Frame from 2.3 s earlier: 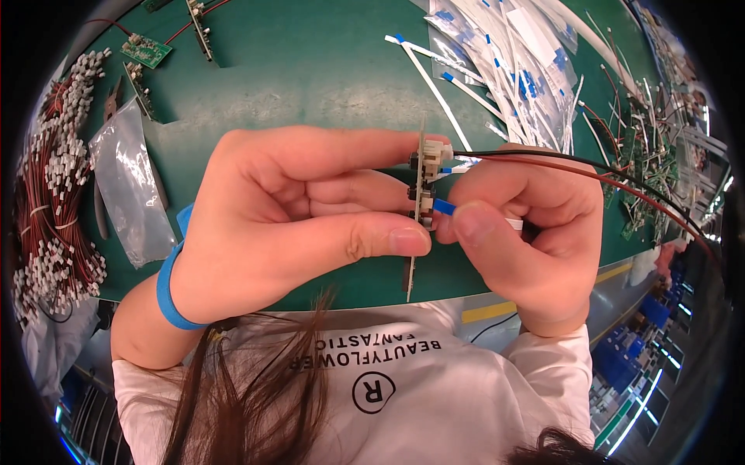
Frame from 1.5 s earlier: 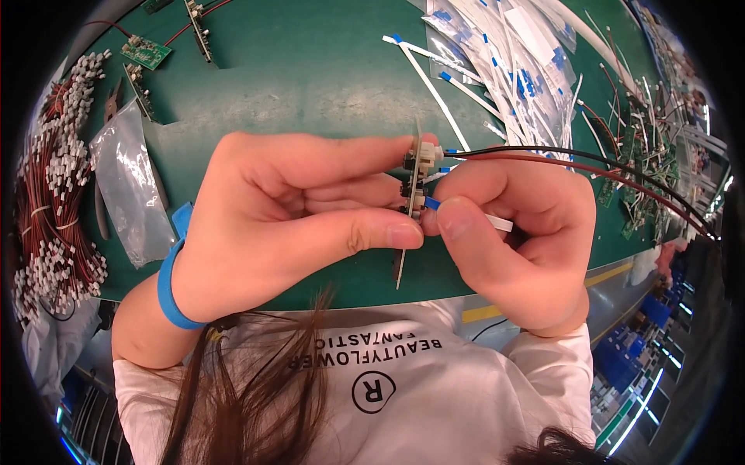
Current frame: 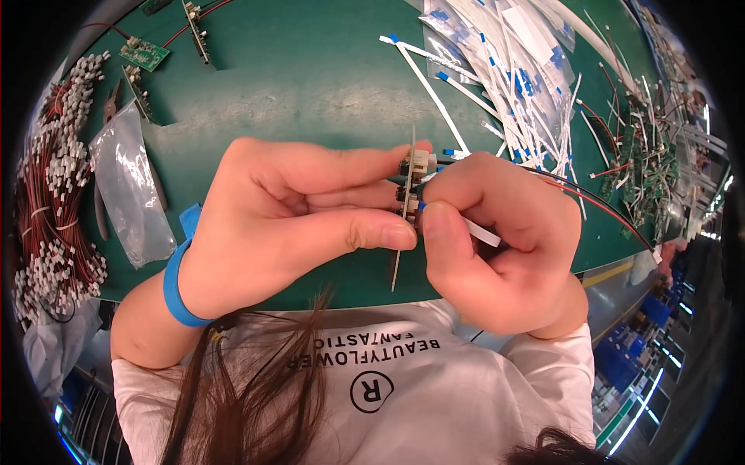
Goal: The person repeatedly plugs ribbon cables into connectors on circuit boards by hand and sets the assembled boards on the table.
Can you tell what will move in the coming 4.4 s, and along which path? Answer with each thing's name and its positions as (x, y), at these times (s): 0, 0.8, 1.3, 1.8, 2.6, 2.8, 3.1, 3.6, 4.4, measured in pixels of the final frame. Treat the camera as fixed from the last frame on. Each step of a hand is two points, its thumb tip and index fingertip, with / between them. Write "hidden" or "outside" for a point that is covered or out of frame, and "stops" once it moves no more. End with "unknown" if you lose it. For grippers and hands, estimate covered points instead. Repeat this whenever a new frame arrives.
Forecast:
green circuit board with red-black wire: (406, 207) (400, 209) (410, 206) (408, 187) hidden hidden hidden hidden hidden
green circuit board with red-black wire: (197, 30) (197, 30) (197, 30) (197, 30) (169, 46) (279, 17) (324, 49) (348, 92) (426, 209)
white ribbon cable with blue tips: (475, 229) (469, 229) (496, 224) (480, 198) hidden hidden hidden hidden hidden
white ribbon cable with blue tips: hidden hidden hidden hidden hidden hidden (502, 78) (563, 107) (509, 230)
left hand: (389, 245)/(404, 153) (389, 238)/(401, 158) (389, 254)/(413, 144) (394, 198)/(411, 137) (176, 19)/(174, 36) outside/(287, 9) (327, 22)/(344, 6) (304, 32)/(353, 19) (403, 331)/(421, 129)
right hand: (441, 223)/(441, 229) (434, 220)/(433, 225) (455, 217)/(448, 219) (432, 182)/(433, 187) (694, 126)/(694, 124) (507, 79)/(513, 69) (487, 67)/(494, 61) (531, 85)/(546, 74) (466, 254)/(479, 202)

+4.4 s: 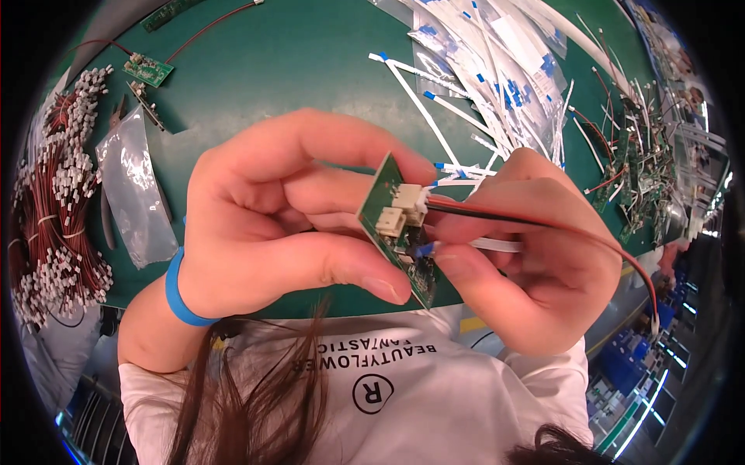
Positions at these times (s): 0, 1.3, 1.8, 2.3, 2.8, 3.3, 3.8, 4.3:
green circuit board with red-black wire: (399, 230) (408, 236) (409, 239) (402, 238) (399, 225) (648, 144) hidden hidden
green circuit board with red-black wire: (147, 106) (147, 106) (147, 106) (147, 106) (147, 106) (147, 106) (123, 113) (241, 117)
white ribbon cable with blue tips: (489, 244) (487, 265) (483, 271) (477, 267) (470, 252) hidden hidden hidden
left hand: (385, 336)/(403, 152) (395, 342)/(412, 190) (392, 295)/(403, 189) (390, 283)/(381, 206) (379, 253)/(380, 199) (244, 100)/(239, 70) (116, 101)/(115, 120) (253, 76)/(232, 102)
right hand: (449, 266)/(460, 218) (447, 272)/(459, 221) (443, 270)/(454, 251) (438, 263)/(468, 230) (434, 251)/(447, 224) (645, 156)/(641, 146) (712, 213)/(726, 231) (404, 71)/(409, 59)

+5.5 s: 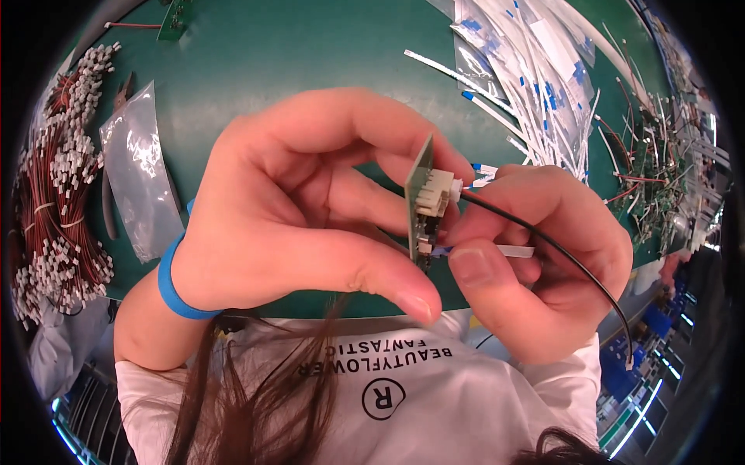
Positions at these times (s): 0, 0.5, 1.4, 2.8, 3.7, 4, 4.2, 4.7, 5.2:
green circuit board with red-black wire: (420, 209) (417, 217) (411, 228) (439, 202) (529, 204) (482, 207) (649, 186) hidden hidden
green circuit board with red-black wire: (176, 16) (176, 16) (176, 16) (176, 16) (176, 16) (176, 16) (176, 16) outside (408, 124)
right hand: (455, 266)/(470, 221) (456, 279)/(481, 230) (449, 263)/(451, 219) (460, 201)/(466, 202) (542, 183)/(548, 172) (516, 211)/(509, 194) (651, 185)/(651, 169) unknown

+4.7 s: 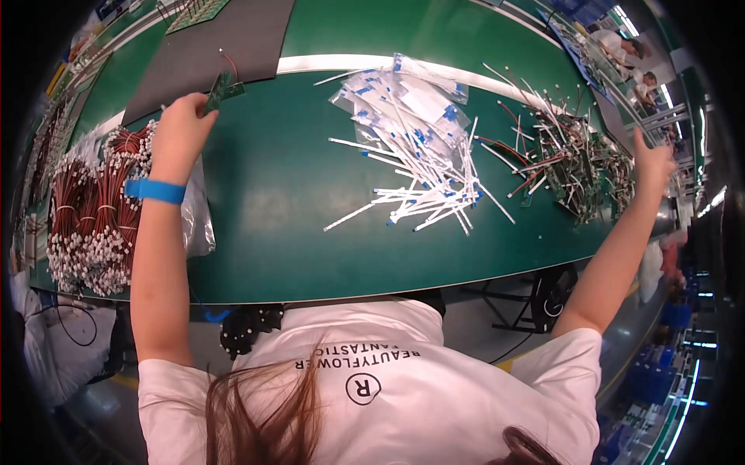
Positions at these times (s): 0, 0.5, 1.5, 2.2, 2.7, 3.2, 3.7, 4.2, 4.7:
green circuit board with red-black wire: (216, 94) (322, 169) (335, 205) (341, 218) (339, 220) (337, 221) (337, 219) (335, 214) (334, 212)
white ribbon cable with blue tips: hidden (416, 154) (369, 194) (374, 198) (374, 206) (369, 201) (370, 205) stops
left hand: (212, 114)/(204, 100) (296, 154)/(317, 143) (319, 215)/(338, 169) (314, 239)/(344, 173) (319, 232)/(345, 176) (316, 229)/(342, 174) (318, 233)/(340, 176) (320, 225)/(337, 172) (325, 215)/(337, 173)
right hand: (635, 128)/(657, 141) (403, 151)/(406, 146) (359, 203)/(356, 190) (355, 209)/(366, 204) (360, 217)/(364, 210) (350, 214)/(356, 202) (351, 216)/(362, 207) (349, 218)/(347, 188) (351, 213)/(351, 200)

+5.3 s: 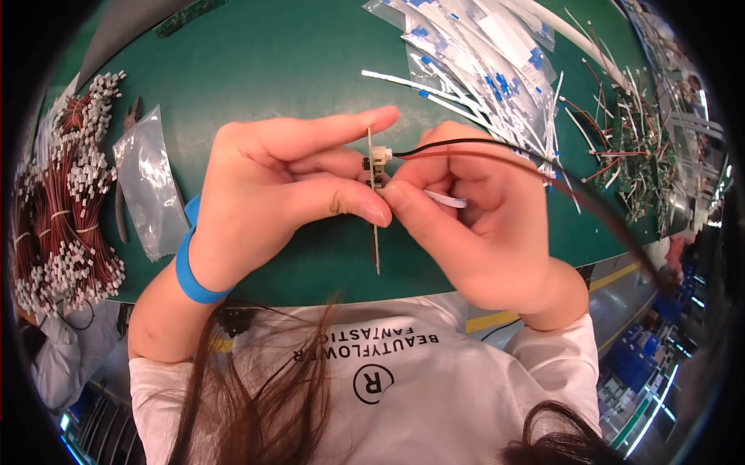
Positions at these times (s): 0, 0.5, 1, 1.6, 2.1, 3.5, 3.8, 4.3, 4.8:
green circuit board with red-black wire: (375, 199) (382, 185) (386, 192) (383, 186) (383, 191) (386, 175) (657, 120) hidden hidden
green circuit board with red-black wire: (189, 15) (189, 15) (189, 15) (189, 15) (189, 15) (189, 15) (189, 15) (182, 3) (180, 97)
white ribbon cable with blue tips: (442, 199) (451, 176) (454, 190) (442, 190) (455, 174) (443, 167) hidden hidden hidden
white ribbon cable with blue tips: (418, 86) (418, 86) (418, 86) (418, 86) (418, 86) (418, 86) (418, 86) (418, 86) (420, 103)
left hand: (353, 212)/(380, 120) (361, 223)/(378, 107) (361, 197)/(386, 135) (366, 175)/(383, 136) (360, 170)/(379, 116) (364, 167)/(384, 118) (271, 60)/(271, 31) (185, 10)/(184, 2) (213, 75)/(244, 35)
right hand: (401, 201)/(400, 182) (422, 188)/(417, 149) (414, 197)/(420, 169) (404, 191)/(410, 175) (430, 174)/(422, 148) (401, 165)/(407, 160) (647, 114)/(643, 112) unknown

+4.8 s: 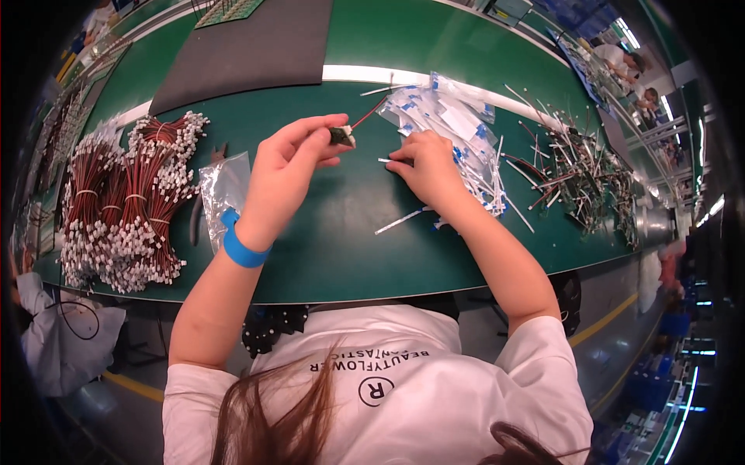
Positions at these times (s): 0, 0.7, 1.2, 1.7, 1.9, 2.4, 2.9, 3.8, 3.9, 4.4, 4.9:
green circuit board with red-black wire: (339, 136) (366, 157) (360, 164) (350, 185) (351, 161) (351, 171) (366, 198) (378, 204) (380, 203) (373, 195) (378, 204)
white ribbon cable with blue tips: (410, 165) (421, 179) (450, 133) (445, 149) (442, 155) (436, 174) (425, 203) (424, 200) (422, 202) (426, 204) (422, 217)
left hand: (332, 135)/(343, 122) (365, 182)/(362, 105) (374, 192)/(311, 66) (335, 176)/(349, 127) (336, 149)/(353, 128) (339, 169)/(340, 127) (362, 197)/(367, 164) (366, 180)/(372, 160) (366, 186)/(373, 161) (377, 202)/(370, 150) (387, 210)/(355, 147)
right hand: (395, 164)/(395, 155) (398, 175)/(398, 170) (455, 121)/(437, 121) (389, 155)/(381, 140) (397, 153)/(390, 156) (430, 135)/(409, 150) (410, 203)/(400, 193) (407, 198)/(407, 187) (402, 199)/(402, 188) (408, 202)/(399, 187) (396, 211)/(400, 206)

